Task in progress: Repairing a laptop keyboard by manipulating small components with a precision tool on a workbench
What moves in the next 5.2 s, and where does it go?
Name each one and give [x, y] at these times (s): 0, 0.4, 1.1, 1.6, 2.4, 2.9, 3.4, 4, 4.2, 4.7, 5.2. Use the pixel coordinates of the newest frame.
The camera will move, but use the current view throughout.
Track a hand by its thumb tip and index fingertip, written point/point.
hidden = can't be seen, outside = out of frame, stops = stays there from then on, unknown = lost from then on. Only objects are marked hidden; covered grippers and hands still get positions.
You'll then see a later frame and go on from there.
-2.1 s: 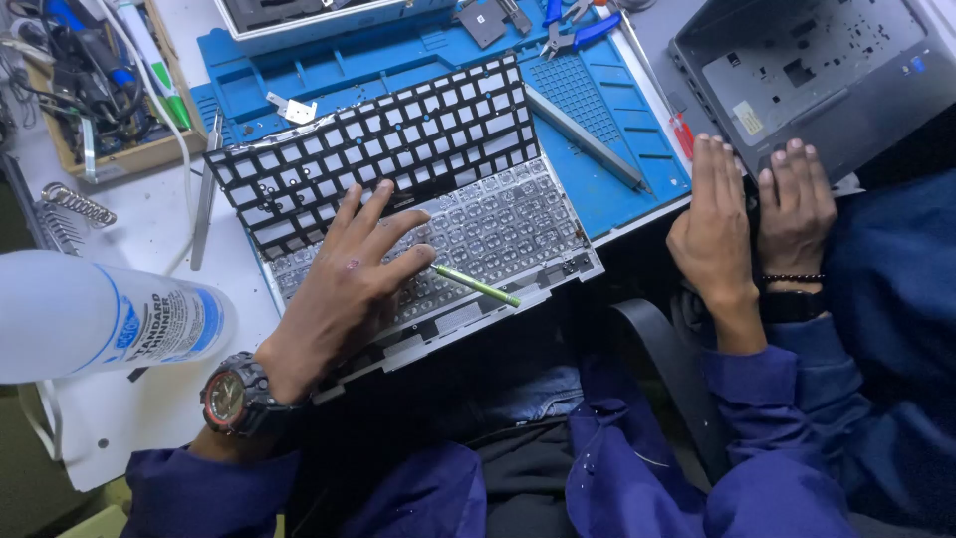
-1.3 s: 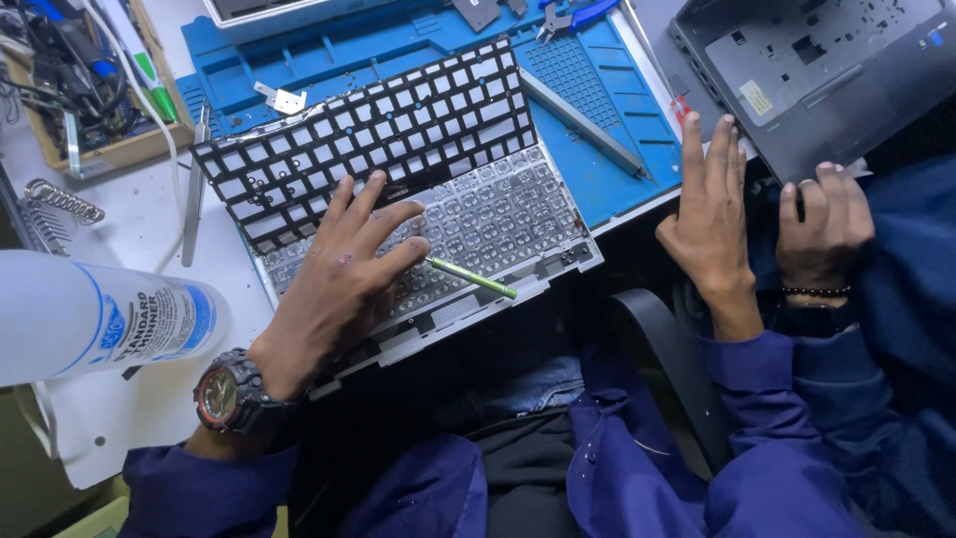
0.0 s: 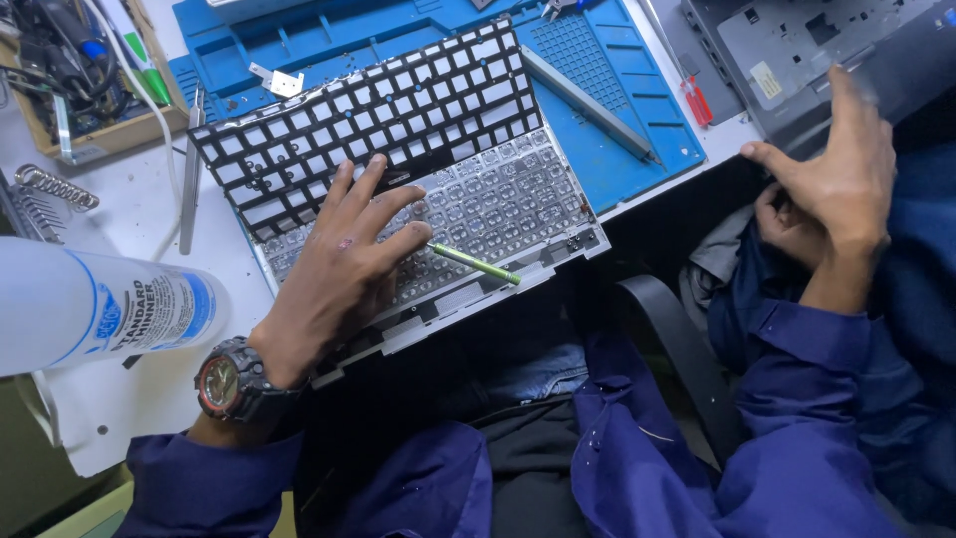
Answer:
green precision screwdriver: [474, 263] [476, 264] [474, 264] [472, 267] [467, 260] [470, 241] [507, 195] [536, 235] [499, 249] [497, 239] [511, 274]
gray laptop without keyboard: [825, 52] [818, 58] [823, 53] [828, 53] [801, 58] stops
left hand: [409, 241]/[420, 232] [411, 240]/[422, 236] [410, 240]/[424, 235] [409, 240]/[423, 235] [411, 230]/[414, 228] [400, 225]/[409, 215] [423, 236]/[409, 183] [371, 234]/[391, 190] [361, 227]/[388, 189] [390, 229]/[400, 183] [388, 230]/[399, 190]
right hand: [745, 148]/[836, 68] [757, 146]/[825, 81] [780, 124]/[786, 95] [799, 155]/[806, 113] [514, 296]/[476, 225] [478, 299]/[454, 247] [504, 207]/[488, 197] [540, 237]/[519, 225] [501, 260]/[478, 248] [499, 254]/[473, 238] [506, 290]/[479, 268]

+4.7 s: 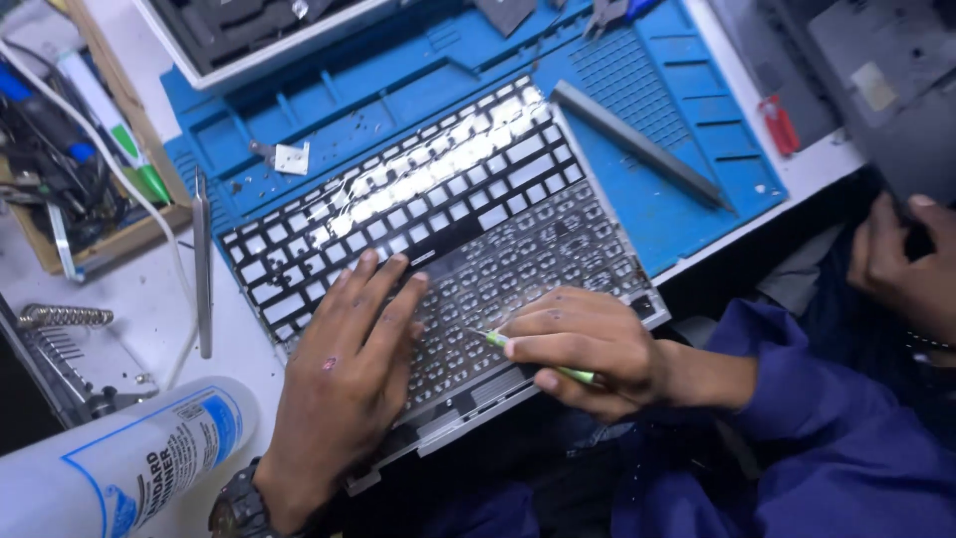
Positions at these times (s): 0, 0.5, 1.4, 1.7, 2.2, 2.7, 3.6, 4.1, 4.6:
green precision screwdriver: [541, 357] [560, 418] [564, 387] [571, 394] [547, 387] [492, 377] [486, 353] [482, 333] [506, 328]
gray laptop without keyboard: [893, 75] [893, 75] [893, 75] [893, 75] [893, 75] [893, 75] [922, 48] hidden hidden
left hand: [416, 329]/[423, 277] [414, 330]/[423, 285] [414, 330]/[421, 276] [414, 323]/[422, 277] [411, 327]/[402, 272] [421, 363]/[443, 341] [413, 343]/[426, 328] [405, 330]/[413, 322] [438, 351]/[425, 298]
right hand: [544, 381]/[512, 353] [555, 445]/[522, 409] [555, 407]/[526, 382] [571, 415]/[530, 383] [551, 406]/[517, 370] [502, 409]/[478, 385] outside [509, 380]/[492, 316] [510, 348]/[490, 327]

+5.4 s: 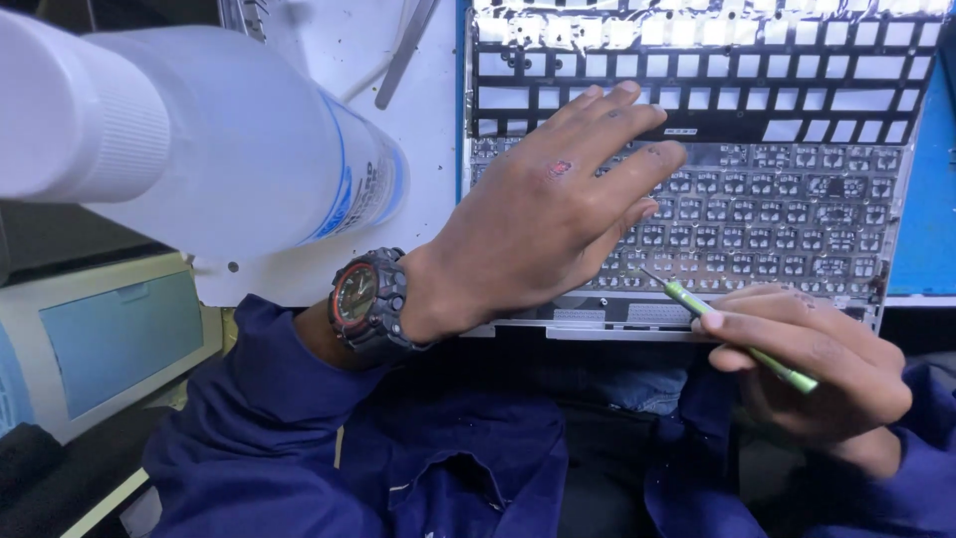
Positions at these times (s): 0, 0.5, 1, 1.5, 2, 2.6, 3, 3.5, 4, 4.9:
green precision screwdriver: [736, 333] [719, 339] [665, 353] [629, 350] [804, 341] [761, 352] [767, 350] [766, 350] [776, 367] [793, 369]
left hand: [650, 204]/[675, 153] [612, 175]/[663, 139] [608, 155]/[646, 140] [620, 159]/[642, 148] [594, 163]/[643, 141] [608, 170]/[647, 144] [626, 166]/[651, 141] [630, 180]/[655, 138] [622, 181]/[648, 144] [625, 179]/[650, 145]
right hand: [716, 350]/[714, 316] [710, 356]/[693, 310] [657, 367]/[639, 326] [619, 367]/[603, 326] [800, 363]/[773, 309] [764, 375]/[727, 329] [767, 376]/[731, 328] [762, 376]/[731, 330] [779, 394]/[741, 342] [796, 402]/[753, 346]

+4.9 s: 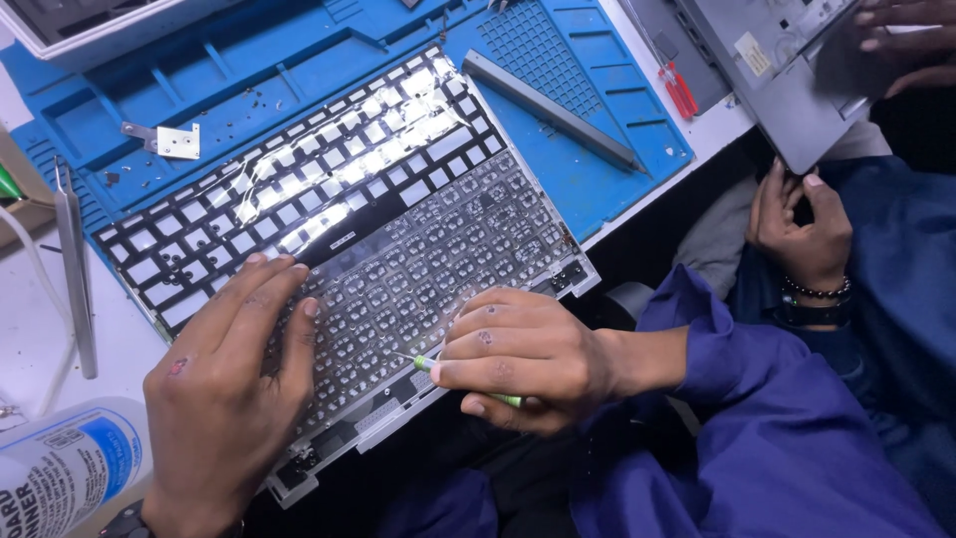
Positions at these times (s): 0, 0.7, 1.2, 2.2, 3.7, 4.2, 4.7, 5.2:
green precision screwdriver: [466, 380] [470, 377] [472, 377] [474, 374] [392, 327] [392, 337] [387, 338] [338, 308]
left hand: [306, 301]/[303, 269] [306, 300]/[305, 269] [308, 298]/[306, 270] [309, 299]/[307, 269] [254, 284]/[253, 282] [254, 282]/[252, 284] [254, 281]/[252, 284] [262, 281]/[256, 275]
right hand: [469, 408]/[438, 378] [475, 403]/[442, 377] [476, 406]/[442, 373] [478, 405]/[444, 372] [391, 339]/[372, 313] [391, 348]/[367, 322] [384, 348]/[364, 323] [326, 331]/[307, 309]

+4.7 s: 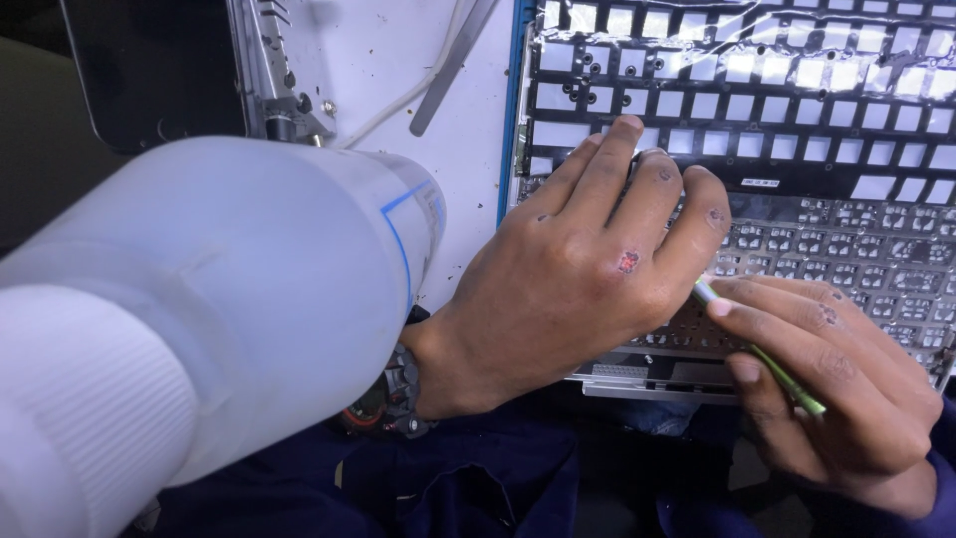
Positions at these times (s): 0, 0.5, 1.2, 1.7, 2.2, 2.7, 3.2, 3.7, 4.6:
green precision screwdriver: [757, 347] [789, 297] [782, 275] [776, 257] [761, 258] hidden hidden hidden hidden
left hand: [687, 178]/[691, 183] [699, 185]/[703, 175] [678, 195]/[719, 163] [701, 191]/[710, 159] [686, 183]/[710, 158] [680, 209]/[719, 163] [683, 197]/[715, 166] [644, 209]/[708, 173] [611, 217]/[697, 161]
right hand: [743, 354]/[729, 304] [733, 303]/[727, 260] [770, 268]/[751, 234] [747, 250]/[788, 196] [755, 281]/[776, 220] [781, 276]/[747, 234] [772, 276]/[786, 221] [772, 253]/[767, 225] [779, 281]/[731, 262]

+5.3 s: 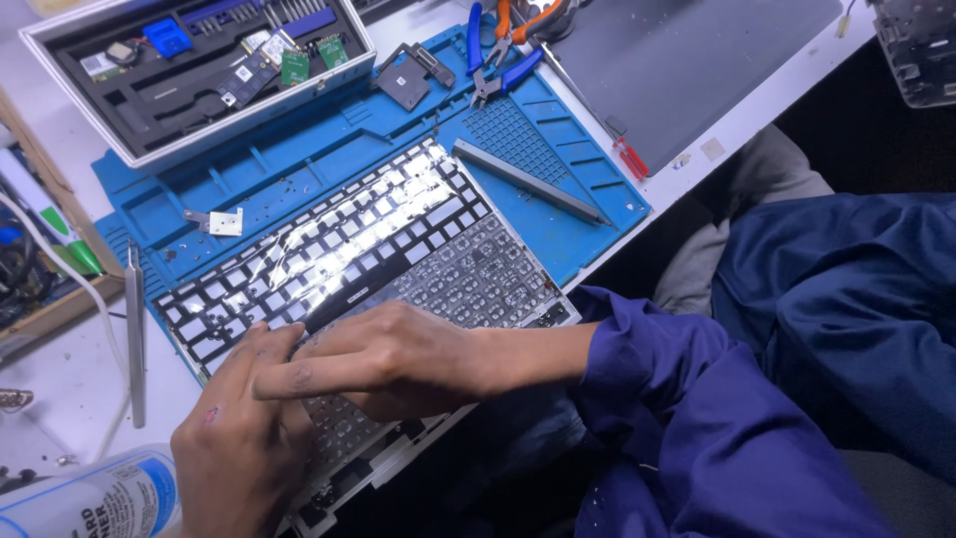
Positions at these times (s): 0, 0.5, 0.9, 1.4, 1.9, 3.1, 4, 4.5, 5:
green precision screwdriver: hidden [402, 415] [424, 423] [450, 432] [452, 440] [726, 333] [754, 344] [758, 345] [762, 342]
gray laptop without keyboard: [919, 48] [919, 48] [919, 48] [919, 48] [919, 48] [751, 185] [734, 210] stops
left hand: [277, 379]/[294, 330] [281, 368]/[294, 324] [286, 343]/[290, 324] [291, 343]/[294, 326] [291, 342]/[295, 326] [288, 356]/[287, 330] [226, 360]/[211, 355] [220, 357]/[210, 349] [209, 362]/[203, 356]
right hand: [347, 363]/[266, 387] [415, 454]/[343, 452] [464, 444]/[407, 432] [454, 462]/[425, 447] [452, 455]/[430, 449] [737, 293]/[725, 312] [743, 308]/[731, 281] [750, 311]/[737, 272] [740, 305]/[752, 266]

